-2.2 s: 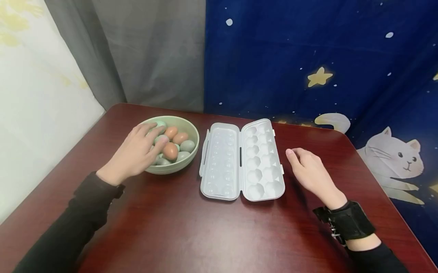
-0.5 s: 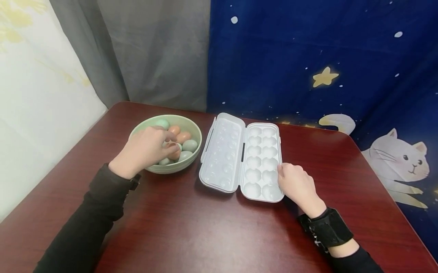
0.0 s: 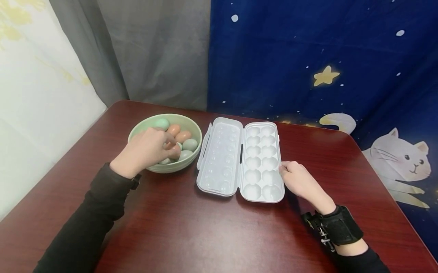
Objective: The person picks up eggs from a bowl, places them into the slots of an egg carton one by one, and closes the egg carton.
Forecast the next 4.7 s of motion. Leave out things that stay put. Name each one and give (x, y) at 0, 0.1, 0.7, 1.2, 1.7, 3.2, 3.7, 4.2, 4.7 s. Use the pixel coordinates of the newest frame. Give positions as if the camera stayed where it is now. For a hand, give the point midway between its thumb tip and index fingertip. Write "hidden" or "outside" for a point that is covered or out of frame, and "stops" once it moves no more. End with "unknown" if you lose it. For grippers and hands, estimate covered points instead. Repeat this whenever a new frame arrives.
brown egg: (174, 150) (174, 150) (174, 150) (174, 150) (175, 148) (169, 142) (170, 141) (174, 137) (184, 135)
left hand: (170, 148) (170, 148) (174, 150) (177, 149) (174, 144) (169, 144) (173, 142) (178, 137) (188, 137)
right hand: (282, 170) (282, 171) (283, 178) (284, 184) (286, 185) (290, 186) (295, 188) stops

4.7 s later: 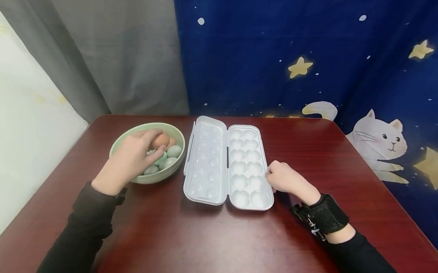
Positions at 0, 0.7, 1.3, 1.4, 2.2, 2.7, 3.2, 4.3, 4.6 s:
brown egg: (161, 141) (190, 122) (224, 122) (226, 121) hidden hidden hidden hidden hidden
left hand: (165, 142) (194, 124) (229, 124) (231, 123) (243, 126) (243, 127) (244, 129) stops

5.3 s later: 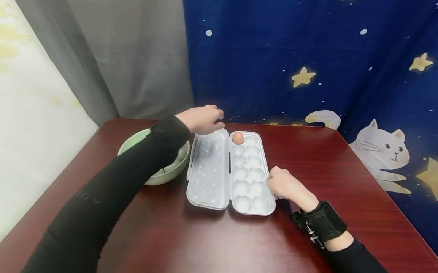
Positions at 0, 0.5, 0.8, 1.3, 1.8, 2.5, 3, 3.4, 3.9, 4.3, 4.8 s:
left hand: (224, 125) (178, 132) (160, 145) (146, 152) (142, 167) (142, 170) (144, 170) (146, 171) (146, 169) (149, 166) (148, 162)

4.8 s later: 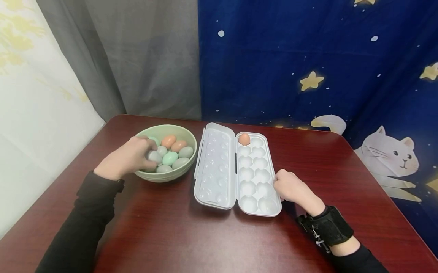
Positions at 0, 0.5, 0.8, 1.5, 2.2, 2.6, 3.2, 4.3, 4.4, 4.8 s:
grey egg: (154, 157) (154, 154) (154, 154) (157, 152) (157, 148) (159, 146) (168, 143) (187, 146) (189, 147) (197, 147)
left hand: (156, 160) (158, 155) (158, 155) (160, 153) (162, 148) (163, 145) (170, 144) (191, 148) (192, 149) (200, 148)

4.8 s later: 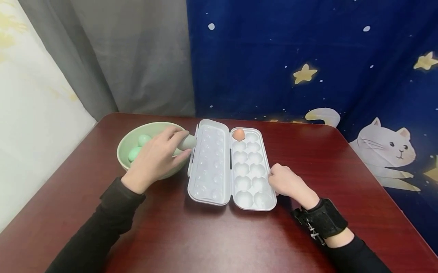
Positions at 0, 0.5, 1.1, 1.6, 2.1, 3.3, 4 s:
grey egg: (188, 142) (200, 141) (208, 140) (233, 133) (242, 134) hidden (255, 137)
left hand: (191, 143) (204, 142) (212, 143) (237, 135) (250, 134) (259, 130) (258, 131)

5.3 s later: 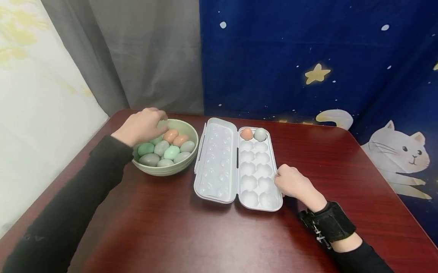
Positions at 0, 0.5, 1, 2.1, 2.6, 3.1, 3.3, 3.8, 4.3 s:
left hand: (169, 125) (155, 150) (153, 155) (153, 160) (154, 160) (160, 161) stops

